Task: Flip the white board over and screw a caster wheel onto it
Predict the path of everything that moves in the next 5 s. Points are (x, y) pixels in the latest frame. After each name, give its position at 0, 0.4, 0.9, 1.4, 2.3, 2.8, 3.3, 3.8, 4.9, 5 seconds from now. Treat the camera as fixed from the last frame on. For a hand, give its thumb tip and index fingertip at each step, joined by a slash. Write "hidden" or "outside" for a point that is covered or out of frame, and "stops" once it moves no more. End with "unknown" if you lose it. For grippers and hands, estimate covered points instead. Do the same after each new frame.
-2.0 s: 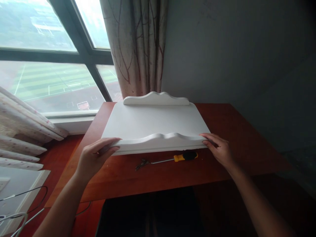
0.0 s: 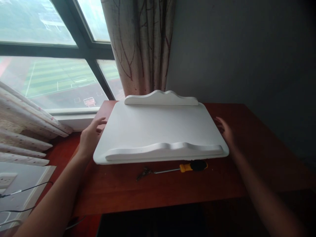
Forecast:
white board with caster wheels: (161, 127) (161, 127) (160, 125) (161, 96) (160, 125) (160, 127) (160, 129) stops
white wavy-edged rail: (168, 151) (168, 150) (166, 141) hidden hidden hidden hidden hidden hidden hidden
left hand: (107, 127)/(108, 120) (107, 130)/(113, 121) (103, 131)/(107, 121) (87, 115)/(80, 113) unknown
right hand: (215, 126)/(214, 118) (213, 129)/(208, 120) (220, 131)/(214, 122) (239, 110)/(243, 108) (210, 114)/(210, 119) (214, 114)/(211, 120) (264, 161)/(251, 154) (202, 175)/(194, 167) (202, 175)/(197, 167) (203, 175)/(199, 167)

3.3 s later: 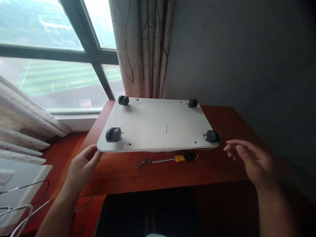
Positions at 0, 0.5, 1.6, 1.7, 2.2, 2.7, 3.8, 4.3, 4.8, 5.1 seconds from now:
yellow and black screwdriver: (178, 159) (178, 159) (181, 158) (181, 158) (196, 161) (195, 167) (227, 120) (221, 121) (220, 123) (220, 124)
small metal screw: hidden hidden hidden hidden (150, 165) (160, 167) (199, 140) stops
left hand: (105, 150)/(105, 149) (139, 164)/(141, 161) (145, 160)/(146, 157) (145, 160)/(146, 157) (149, 166)/(151, 163) (159, 169)/(161, 166) (199, 141)/(199, 140) (196, 141)/(198, 141) stops
right hand: (236, 146)/(228, 142) (193, 163)/(187, 157) (193, 164)/(189, 157) (194, 164)/(191, 157) (214, 164)/(211, 158) (215, 171)/(211, 164) (233, 108)/(227, 97) (222, 110)/(223, 101) (222, 112)/(224, 102) (222, 112)/(221, 104)

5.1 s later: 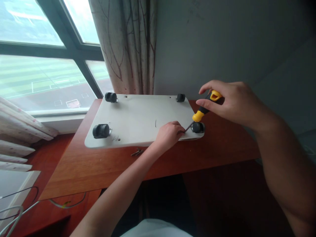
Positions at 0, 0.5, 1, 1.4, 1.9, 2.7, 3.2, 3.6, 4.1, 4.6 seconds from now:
yellow and black screwdriver: (199, 115) (199, 115) (198, 116) (198, 116) (198, 116) (197, 117) (197, 117) (197, 117) (195, 120) (195, 121)
right hand: (199, 104)/(199, 96) (200, 103)/(200, 96) (201, 106)/(198, 98) (200, 104)/(199, 98) (199, 106)/(196, 98) (199, 109)/(194, 102) (197, 110)/(196, 99) (199, 108)/(198, 100) (202, 116)/(190, 106) (201, 116)/(190, 108)

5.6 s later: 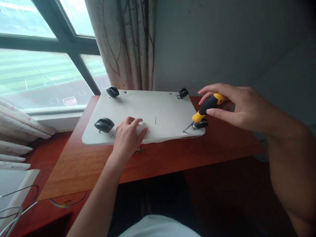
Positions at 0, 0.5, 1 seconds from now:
yellow and black screwdriver: (199, 115) (200, 114) (212, 108)
left hand: (145, 128)/(143, 121) (144, 128)/(143, 122) (140, 141)/(142, 136)
right hand: (209, 112)/(198, 95) (207, 110)/(201, 92) (225, 101)/(222, 82)

